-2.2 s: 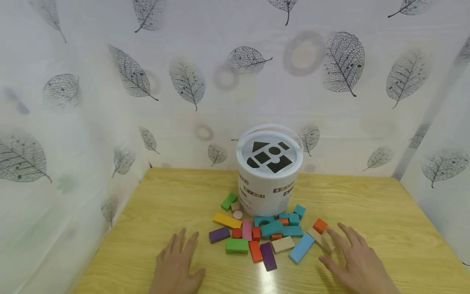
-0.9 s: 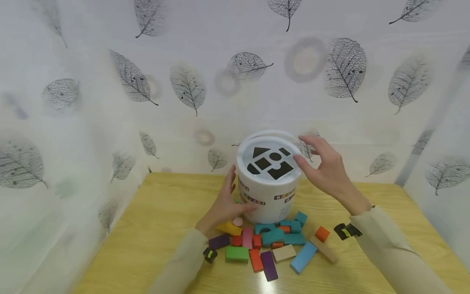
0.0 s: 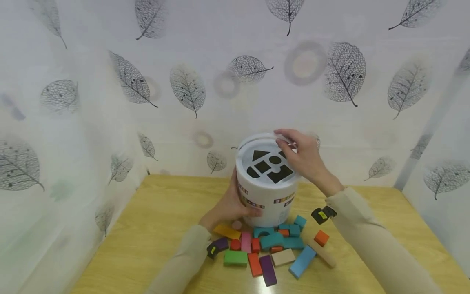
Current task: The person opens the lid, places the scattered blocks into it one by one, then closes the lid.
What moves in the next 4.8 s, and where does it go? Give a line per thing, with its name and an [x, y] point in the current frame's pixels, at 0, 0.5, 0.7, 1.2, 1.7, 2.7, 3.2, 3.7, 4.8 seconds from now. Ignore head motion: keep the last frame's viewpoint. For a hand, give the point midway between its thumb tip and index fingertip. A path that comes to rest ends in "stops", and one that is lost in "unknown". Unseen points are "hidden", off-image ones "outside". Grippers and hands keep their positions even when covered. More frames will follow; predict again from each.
white toy bucket: [267, 197] [267, 197] [267, 196] [258, 190] [221, 192] [172, 232] [179, 237] stops
white shape-sorter lid: [269, 165] [269, 165] [269, 165] [257, 158] [217, 159] [162, 197] [168, 201] stops
left hand: [250, 186] [250, 187] [251, 187] [241, 182] [203, 184] [149, 223] [159, 228] [132, 202] [146, 182]
right hand: [277, 136] [273, 137] [273, 136] [258, 130] [218, 129] [154, 166] [160, 174] [203, 191] [213, 187]

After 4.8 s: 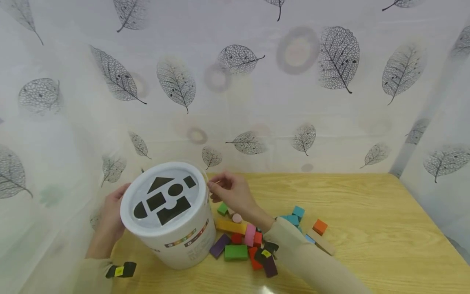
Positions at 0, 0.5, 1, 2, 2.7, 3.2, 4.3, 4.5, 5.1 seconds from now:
white toy bucket: [176, 236] [176, 236] [176, 236] [177, 237] [176, 236] [177, 234] [174, 224] stops
white shape-sorter lid: [164, 200] [164, 200] [164, 200] [163, 201] [163, 199] [184, 199] [255, 193] [282, 188] [345, 183]
left hand: [138, 183] [129, 208] [144, 226] [164, 236] [165, 235] [161, 234] [159, 232] stops
right hand: [209, 184] [206, 175] [197, 170] [185, 169] [189, 169] [214, 173] [289, 194] [316, 194] [373, 195]

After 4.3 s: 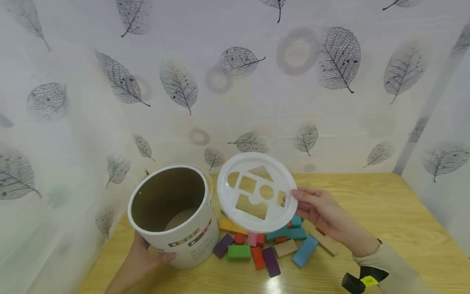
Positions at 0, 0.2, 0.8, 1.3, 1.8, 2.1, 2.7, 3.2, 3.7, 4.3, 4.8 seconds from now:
white toy bucket: [177, 224] [177, 224] [177, 223] [177, 219] [184, 215] [189, 213] [196, 209] stops
white shape-sorter lid: [257, 193] [284, 188] [347, 183] [362, 196] [377, 211] stops
orange cube block: [324, 226] [324, 226] [324, 226] [324, 226] [324, 226] [324, 226] [324, 226] [325, 220] [326, 219] [327, 212] [306, 197]
left hand: [162, 232] [163, 231] [162, 230] [164, 228] [171, 223] [175, 219] [183, 215] stops
right hand: [290, 194] [317, 194] [375, 195] [379, 210] [379, 237] [380, 241] [347, 231] [324, 224] [322, 223] [323, 215] [303, 199]

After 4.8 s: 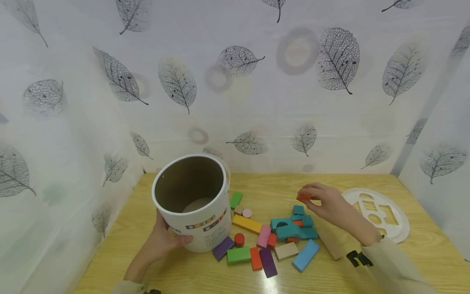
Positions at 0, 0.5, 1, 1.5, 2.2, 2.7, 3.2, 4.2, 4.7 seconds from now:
orange cube block: [304, 197] [272, 180] [247, 166] [208, 160] [191, 166] hidden hidden hidden hidden
right hand: [301, 200] [268, 186] [245, 175] [206, 168] [189, 174] [190, 173] [219, 169] [246, 255] [245, 264]

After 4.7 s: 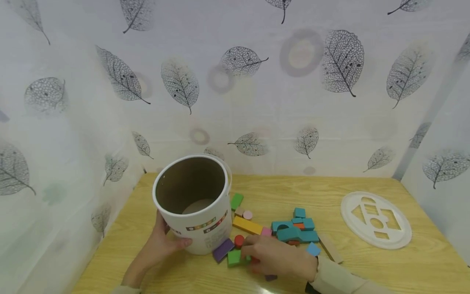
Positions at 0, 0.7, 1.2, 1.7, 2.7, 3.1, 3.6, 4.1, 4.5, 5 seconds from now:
green rectangular block: [238, 258] [240, 258] [243, 253] [251, 232] [256, 176] [238, 163] [212, 164] [189, 171] [185, 172] [189, 209]
right hand: [245, 267] [247, 266] [251, 262] [258, 241] [263, 186] [246, 173] [221, 173] [199, 180] [195, 181] [199, 179]

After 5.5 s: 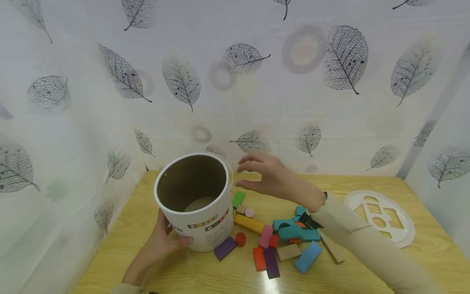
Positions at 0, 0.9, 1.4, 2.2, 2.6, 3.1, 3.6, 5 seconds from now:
teal arch block: [290, 233] [288, 232] [288, 232] [287, 216] [287, 193] [271, 173] [237, 160] [196, 179]
right hand: [238, 182] [282, 234] [285, 241] [284, 220] [283, 200] [269, 179] [235, 166] [192, 177]

